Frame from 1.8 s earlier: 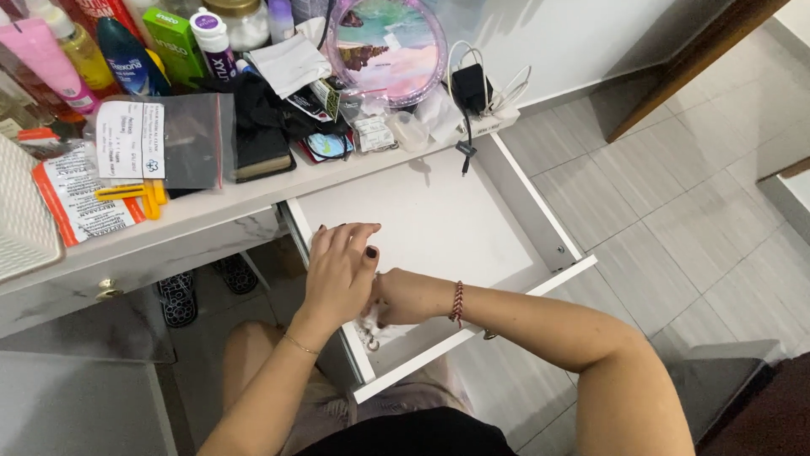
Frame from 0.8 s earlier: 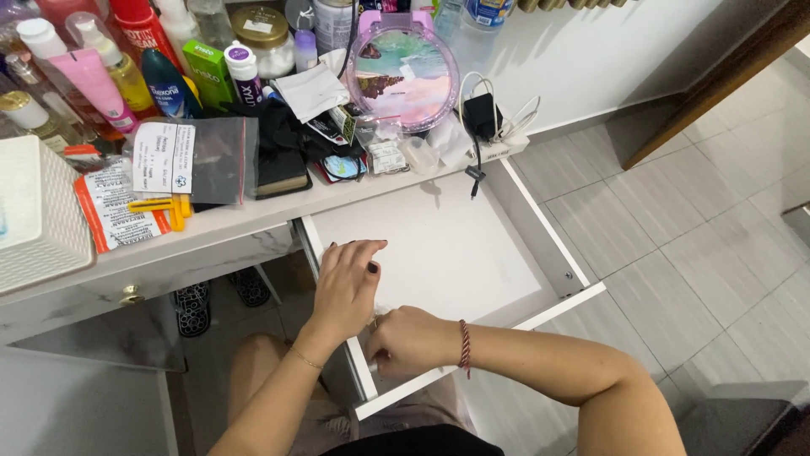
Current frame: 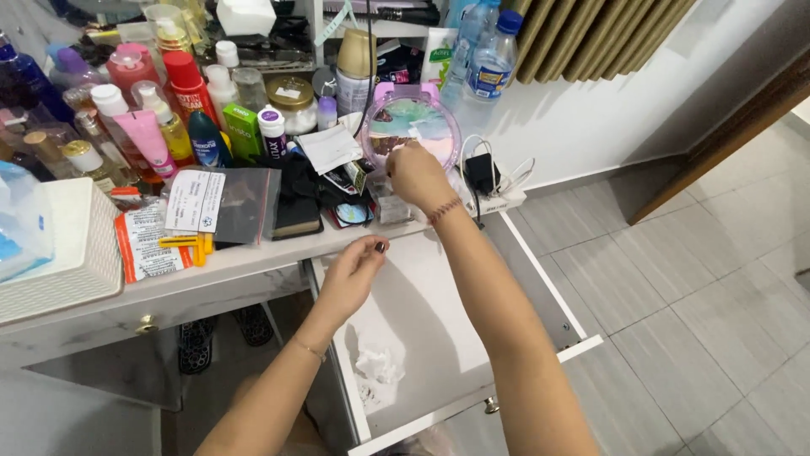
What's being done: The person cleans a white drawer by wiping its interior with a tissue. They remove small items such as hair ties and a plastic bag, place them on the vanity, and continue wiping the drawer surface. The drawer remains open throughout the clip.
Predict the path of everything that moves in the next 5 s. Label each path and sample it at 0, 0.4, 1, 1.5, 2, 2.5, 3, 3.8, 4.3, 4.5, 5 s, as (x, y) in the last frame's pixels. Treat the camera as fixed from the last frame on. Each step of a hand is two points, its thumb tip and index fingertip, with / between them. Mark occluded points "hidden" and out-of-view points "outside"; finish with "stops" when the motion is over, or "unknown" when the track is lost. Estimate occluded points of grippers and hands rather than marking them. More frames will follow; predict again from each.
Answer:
small clear plastic bag of jewelry: (394, 206) (417, 266) (418, 281) (411, 283) (408, 284) (410, 292) (391, 288) (393, 194) (402, 195) stops
left hand: (381, 249)/(385, 241) (417, 251)/(419, 260) (410, 269)/(416, 283) (400, 281)/(401, 292) (397, 275)/(404, 285) (397, 274)/(398, 263) (384, 269)/(381, 268) (372, 308)/(361, 283) (384, 328)/(380, 306) (373, 326)/(370, 304) (383, 328)/(384, 310)
right hand: (397, 175)/(388, 174) (423, 261)/(428, 261) (418, 276)/(418, 274) (416, 272)/(415, 257) (406, 287)/(407, 258) (412, 279)/(410, 269) (408, 271)/(411, 266) (401, 211)/(405, 192) (374, 333)/(373, 332) (366, 357)/(362, 350) (370, 323)/(369, 323)

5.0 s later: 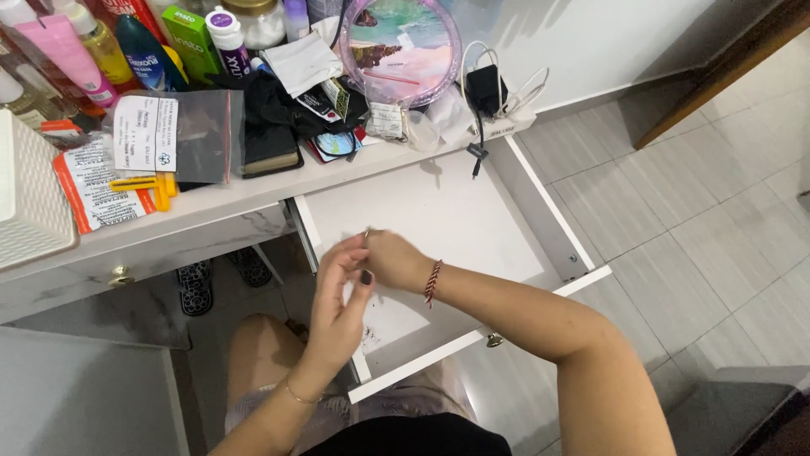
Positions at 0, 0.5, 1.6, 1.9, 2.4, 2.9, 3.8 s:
crumpled white tissue: hidden (374, 342) hidden hidden (419, 242) (359, 318) (419, 222)
left hand: (368, 272)/(368, 252) (368, 277)/(375, 261) (367, 286)/(383, 272) (367, 289)/(384, 275) (346, 299)/(378, 273) (335, 295)/(370, 267) (352, 306)/(382, 273)
right hand: (358, 264)/(357, 264) (385, 330)/(384, 338) (363, 344)/(365, 344) (359, 317)/(360, 319) (427, 248)/(427, 249) (368, 330)/(361, 320) (418, 219)/(417, 216)

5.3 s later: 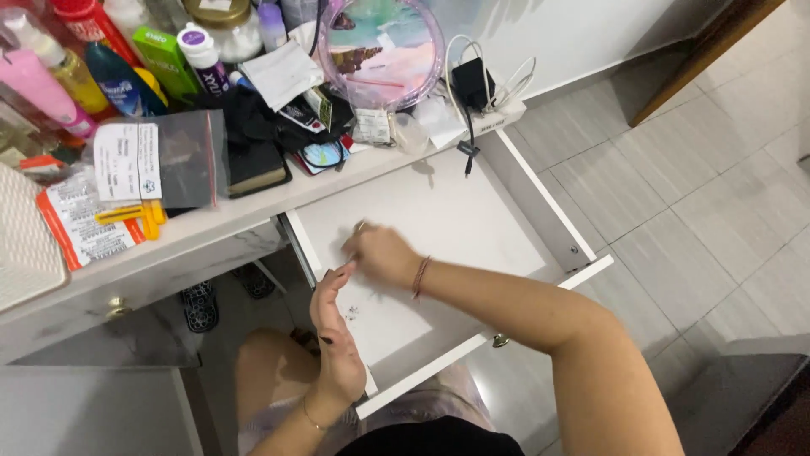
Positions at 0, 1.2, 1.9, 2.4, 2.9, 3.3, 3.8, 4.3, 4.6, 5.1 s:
white tissue sheet: hidden hidden hidden hidden outside outside outside hidden outside (288, 231)
right hand: (359, 254)/(349, 256) (500, 155)/(494, 144) (509, 225)/(504, 229) (515, 111)/(509, 105) (426, 136)/(398, 131) (67, 212)/(30, 201) outside outside outside (347, 264)/(331, 214)

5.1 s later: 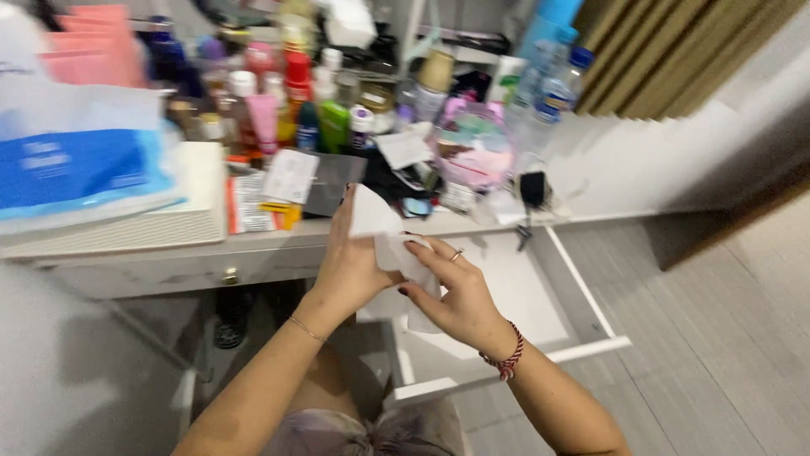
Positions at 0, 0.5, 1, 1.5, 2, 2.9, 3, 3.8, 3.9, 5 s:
white tissue sheet: (386, 241) (479, 271) (432, 264) (396, 258) (412, 272) (448, 302) (446, 319) hidden hidden (426, 384)
left hand: (416, 274)/(365, 191) (473, 280)/(472, 259) (443, 291)/(447, 273) (436, 301)/(447, 278) (445, 292)/(441, 270) stops
right hand: (404, 288)/(407, 245) (479, 295)/(470, 275) (462, 265)/(461, 253) (404, 264)/(401, 263) (445, 362)/(409, 369) (460, 323)/(446, 326) (454, 341)/(443, 342) (538, 366)/(540, 365) (498, 381)/(497, 375) (427, 384)/(420, 384)

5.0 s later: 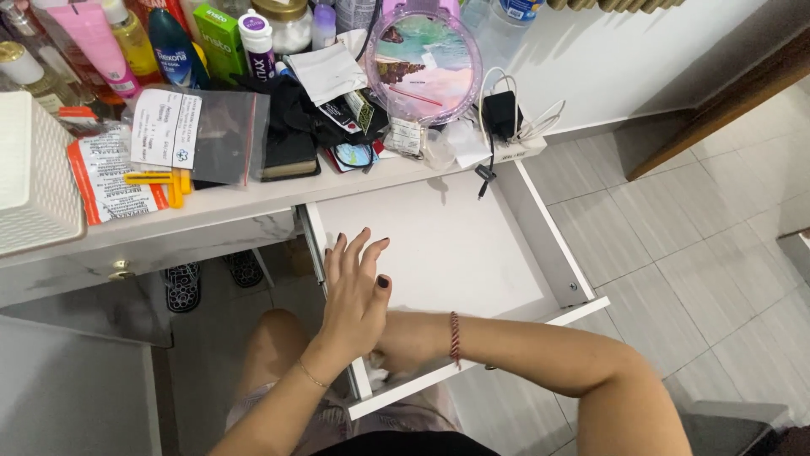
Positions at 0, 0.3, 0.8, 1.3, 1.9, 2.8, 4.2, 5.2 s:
white tissue sheet: (377, 371) (374, 368) hidden hidden (326, 217) hidden hidden (425, 348)
left hand: (387, 275)/(388, 241) (381, 279)/(390, 243) (376, 281)/(386, 239) (408, 285)/(402, 254) (398, 283)/(395, 257) (404, 285)/(404, 257) (397, 279)/(398, 254) (389, 280)/(397, 257)
right hand: (384, 360)/(376, 359) (387, 357)/(397, 361) (345, 260)/(349, 262) (347, 273)/(333, 250) (330, 218)/(320, 213) (480, 189)/(471, 180) (406, 270)/(390, 271) (435, 346)/(418, 341)

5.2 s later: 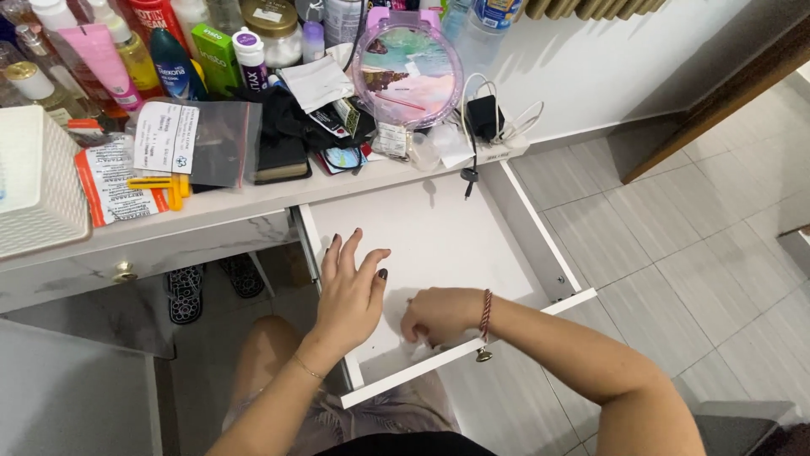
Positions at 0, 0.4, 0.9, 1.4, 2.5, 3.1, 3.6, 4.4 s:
small clear plastic bag of jewelry: (391, 139) (391, 139) (391, 139) (391, 139) (391, 139) (391, 139) (391, 139) (388, 177)
white tissue sheet: (419, 345) (366, 370) (356, 297) (347, 226) (531, 219) hidden hidden hidden
left hand: (379, 275)/(387, 254) (375, 272)/(384, 251) (379, 280)/(395, 264) (385, 280)/(378, 250) (400, 276)/(386, 259) (420, 265)/(403, 238) (425, 219)/(403, 193) (380, 208)/(368, 178)
right hand: (428, 342)/(411, 338) (362, 354)/(354, 340) (349, 279)/(349, 280) (353, 235)/(337, 222) (530, 224)/(529, 219) (549, 66)/(564, 36) (400, 119)/(390, 87) (404, 164)/(393, 155)

